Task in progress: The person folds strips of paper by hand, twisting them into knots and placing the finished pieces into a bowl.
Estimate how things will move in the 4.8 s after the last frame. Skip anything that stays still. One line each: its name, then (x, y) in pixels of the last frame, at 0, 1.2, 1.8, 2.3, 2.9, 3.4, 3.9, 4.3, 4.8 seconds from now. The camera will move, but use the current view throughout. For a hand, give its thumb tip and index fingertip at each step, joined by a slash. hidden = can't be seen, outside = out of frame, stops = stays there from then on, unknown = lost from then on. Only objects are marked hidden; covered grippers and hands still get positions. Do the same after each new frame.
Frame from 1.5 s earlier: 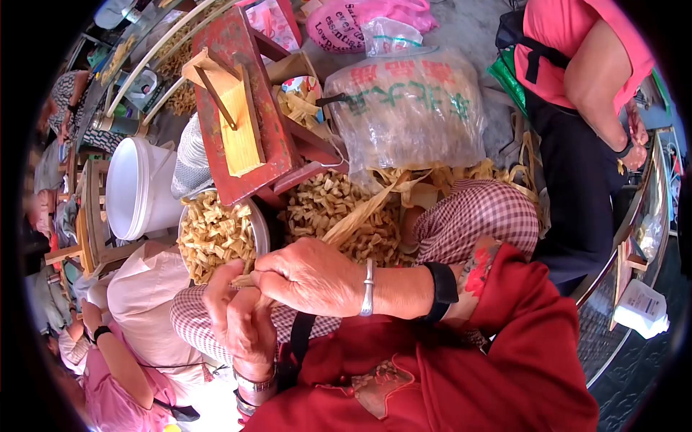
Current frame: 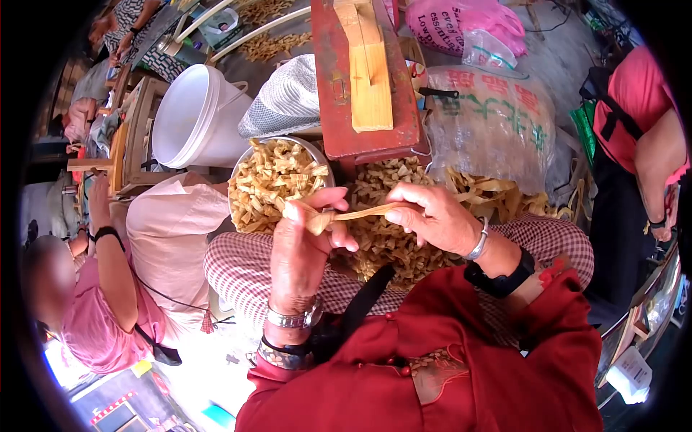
long tan paper strip: (365, 213) (394, 79) (429, 245) (451, 212) (466, 212) (391, 248) (404, 215) (373, 225) (373, 216)
tan paper knot: (318, 222) (325, 55) hidden hidden hidden hidden hidden hidden hidden
left hand: (287, 201)/(337, 192) (337, 66)/(335, 73) (417, 221)/(439, 245) (372, 285)/(371, 276) (357, 250)/(346, 239) (386, 233)/(389, 205) (312, 207)/(364, 212) (305, 200)/(353, 209) (352, 200)/(365, 203)
right hand: (391, 212)/(391, 208) (412, 82)/(420, 89) (344, 364)/(345, 347) (373, 266)/(385, 257) (379, 256)/(383, 239) (388, 215)/(390, 199) (443, 172)/(422, 188) (386, 220)/(392, 232) (386, 215)/(392, 221)

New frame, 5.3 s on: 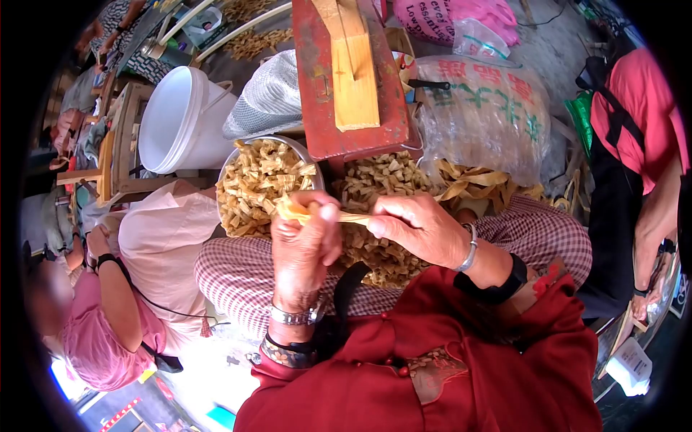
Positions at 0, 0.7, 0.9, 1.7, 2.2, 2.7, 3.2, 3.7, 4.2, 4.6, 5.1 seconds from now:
long tan paper strip: (355, 218) (349, 59) (365, 54) (426, 239) (418, 210) (450, 206) (446, 201) (395, 273) (371, 238) (351, 238) (344, 246)
left hand: (328, 208)/(328, 202) (291, 56)/(295, 57) (322, 42)/(325, 47) (397, 218)/(422, 240) (355, 243)/(366, 241) (359, 273)/(355, 266) (361, 268)/(356, 225) (347, 236)/(386, 232) (283, 239)/(324, 248) (338, 237)/(346, 225) (304, 237)/(303, 233)
right hand: (372, 222)/(384, 228) (403, 55)/(417, 73) (406, 54)/(416, 69) (329, 371)/(338, 353) (360, 298)/(373, 286) (368, 260)/(379, 261) (375, 247)/(385, 237) (383, 225)/(377, 198) (405, 205)/(408, 212) (368, 239)/(369, 241) (381, 247)/(390, 256)

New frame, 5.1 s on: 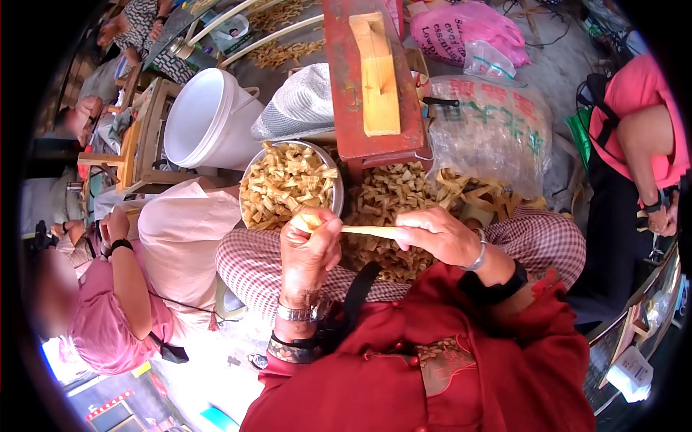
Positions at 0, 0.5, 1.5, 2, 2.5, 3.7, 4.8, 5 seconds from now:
long tan paper strip: (368, 231) (367, 219) (382, 188) (411, 238) (418, 248) (447, 240) (390, 281) (397, 247)
left hand: (333, 222)/(333, 218) (336, 207)/(334, 206) (370, 197)/(357, 175) (401, 227)/(416, 245) (377, 318)/(379, 294) (359, 280)/(354, 257) (371, 250)/(403, 251) (310, 223)/(347, 235)
right hand: (399, 232)/(406, 244) (392, 228)/(398, 237) (394, 200)/(408, 196) (344, 344)/(353, 338) (354, 348)/(355, 331) (374, 287)/(377, 272) (401, 246)/(404, 220) (440, 230)/(434, 229)

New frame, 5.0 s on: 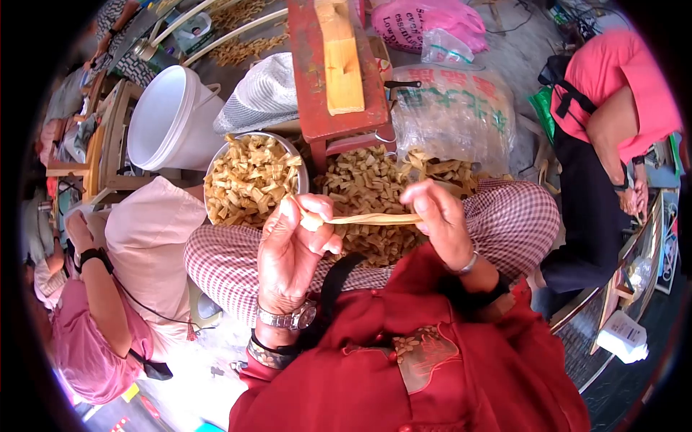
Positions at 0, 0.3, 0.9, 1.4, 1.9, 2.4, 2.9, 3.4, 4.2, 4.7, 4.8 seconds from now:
long tan paper strip: (370, 219) (356, 209) (335, 192) (352, 46) (396, 177) (395, 225) (414, 226) (413, 216) (410, 220) (405, 221) (411, 216)
tan paper knot: hidden (285, 193) (266, 178) (295, 38) (321, 185) hidden hidden hidden hidden hidden hidden
left hand: (278, 200)/(317, 209) (282, 188)/(327, 187) (290, 178)/(292, 174) (314, 42)/(315, 48) (334, 189)/(329, 173) (402, 190)/(414, 207) (401, 237)/(406, 253) (347, 289)/(338, 279) (351, 273)/(360, 245) (382, 270)/(377, 226) (371, 260)/(372, 224)
right hand: (412, 200)/(406, 200) (388, 209)/(385, 209) (365, 196)/(376, 205) (376, 47)/(385, 48) (338, 232)/(351, 223) (340, 329)/(355, 317) (338, 396)/(337, 379) (350, 263)/(354, 253) (368, 272)/(369, 259) (372, 255)/(362, 243) (369, 252)/(363, 228)

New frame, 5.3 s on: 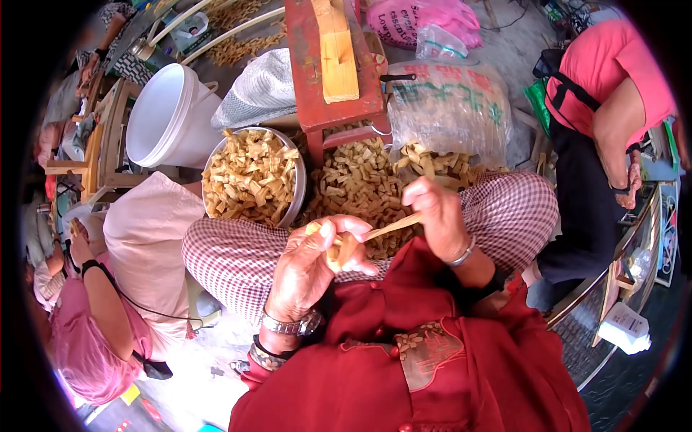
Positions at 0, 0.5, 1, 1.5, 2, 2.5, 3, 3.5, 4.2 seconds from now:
long tan paper strip: (389, 228) (346, 235) (330, 224) (329, 138) (364, 69) (393, 187) (393, 200) (398, 210) (414, 217)
tan paper knot: hidden hidden hidden (251, 134) (294, 45) hidden hidden hidden hidden
left hand: (326, 221)/(367, 230) (305, 208)/(338, 222) (341, 211)/(350, 213) (282, 130)/(286, 132) (307, 48)/(304, 58) (347, 196)/(341, 187) (388, 194)/(399, 206) (354, 269)/(355, 267) (356, 272)/(353, 241)
right hand: (414, 193)/(407, 199) (357, 237)/(360, 242) (356, 228)/(364, 233) (370, 137)/(382, 149) (381, 70)/(391, 78) (335, 249)/(340, 238) (332, 343)/(338, 327) (355, 246)/(364, 246) (379, 260)/(371, 250)

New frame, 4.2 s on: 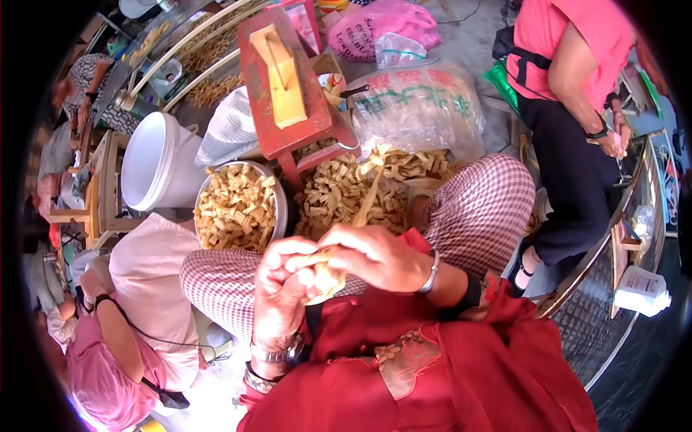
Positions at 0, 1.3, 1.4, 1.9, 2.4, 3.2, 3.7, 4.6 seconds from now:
long tan paper strip: (360, 216) (318, 245) (319, 246) (265, 194) (289, 66) (345, 226) (307, 230) (319, 293)
left hand: (310, 273)/(307, 246) (298, 240)/(310, 234) (305, 242)/(307, 235) (230, 190)/(229, 191) (260, 69)/(263, 75) (335, 212)/(353, 228) (282, 246)/(295, 248) (303, 277)/(293, 272)
right hand: (330, 260)/(326, 253) (326, 249)/(329, 247) (323, 252)/(330, 249) (293, 194)/(313, 202) (312, 63)/(322, 68) (289, 320)/(300, 307) (289, 307)/(294, 299) (303, 277)/(310, 269)

